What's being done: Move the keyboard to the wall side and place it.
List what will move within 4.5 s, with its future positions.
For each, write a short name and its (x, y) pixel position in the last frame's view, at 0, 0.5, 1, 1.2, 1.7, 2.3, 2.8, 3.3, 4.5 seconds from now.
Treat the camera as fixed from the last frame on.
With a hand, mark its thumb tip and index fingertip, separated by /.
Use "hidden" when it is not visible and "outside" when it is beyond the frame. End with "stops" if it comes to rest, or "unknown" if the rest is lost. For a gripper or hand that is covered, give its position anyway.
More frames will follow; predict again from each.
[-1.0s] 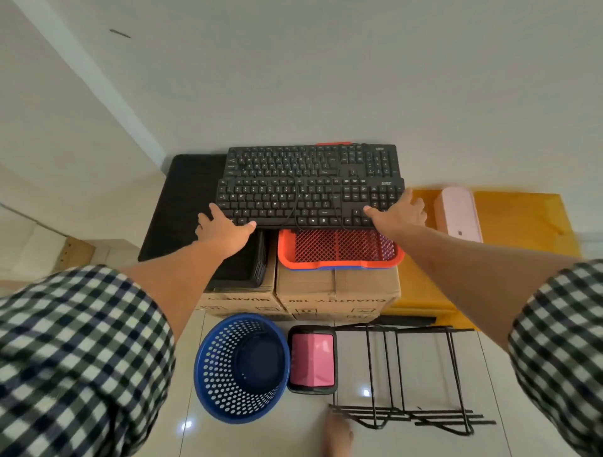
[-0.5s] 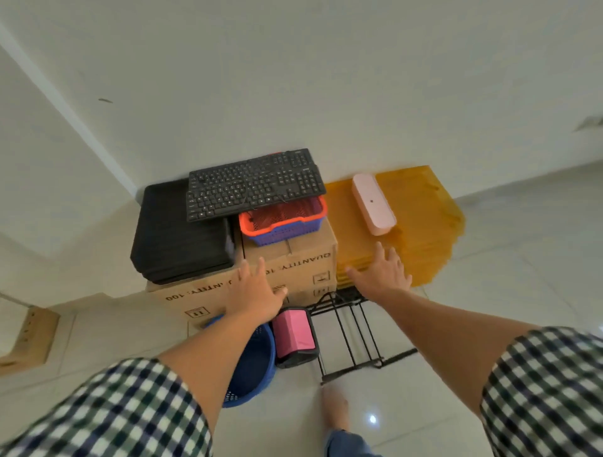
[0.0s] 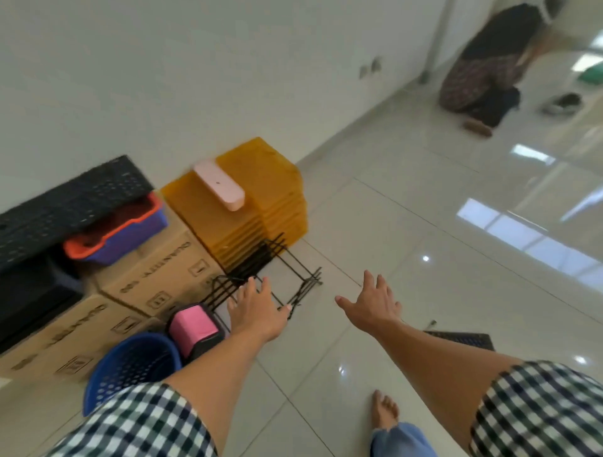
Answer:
black keyboard with wrapped cable: (443, 345) (443, 345) (444, 343) (440, 347) (438, 332) (351, 273) (130, 268) (61, 228) (71, 228)
left hand: (290, 301)/(263, 272) (430, 314)/(403, 292) (406, 341)/(389, 342) (403, 344)/(391, 348) (395, 331)/(381, 331) (276, 284)/(269, 292) (11, 315)/(18, 323) outside (22, 276)/outside
right hand: (337, 294)/(371, 270) (468, 316)/(494, 308) (475, 341)/(497, 350) (475, 341)/(494, 353) (489, 327)/(503, 336) (421, 235)/(428, 246) (211, 215)/(222, 224) (119, 186)/(149, 185) (127, 214)/(146, 192)

